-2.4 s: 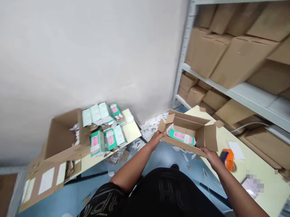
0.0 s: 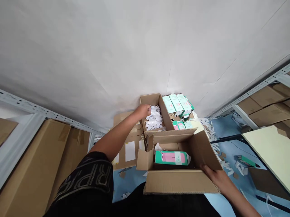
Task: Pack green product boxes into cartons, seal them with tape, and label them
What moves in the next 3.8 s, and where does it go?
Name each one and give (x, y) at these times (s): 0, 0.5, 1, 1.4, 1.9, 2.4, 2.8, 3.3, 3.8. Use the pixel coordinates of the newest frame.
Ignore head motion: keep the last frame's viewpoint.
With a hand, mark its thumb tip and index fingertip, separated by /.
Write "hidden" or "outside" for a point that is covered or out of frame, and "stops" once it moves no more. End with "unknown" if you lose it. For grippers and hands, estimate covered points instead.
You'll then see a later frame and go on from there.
open cardboard carton with green product box: (178, 162) (175, 160) (239, 171) outside outside outside outside outside outside
crumpled white packing paper: hidden (164, 151) (206, 152) (249, 157) (260, 143) (275, 145) stops
left hand: (150, 114)/(150, 114) (169, 159)/(176, 153) (212, 151)/(204, 133) (269, 162)/(254, 153) (270, 137)/(266, 135) (284, 144)/outside (286, 139)/(289, 137) (289, 138)/outside outside
right hand: (201, 165)/(200, 167) (202, 167)/(200, 168) (277, 197)/(266, 192) outside outside outside outside outside outside

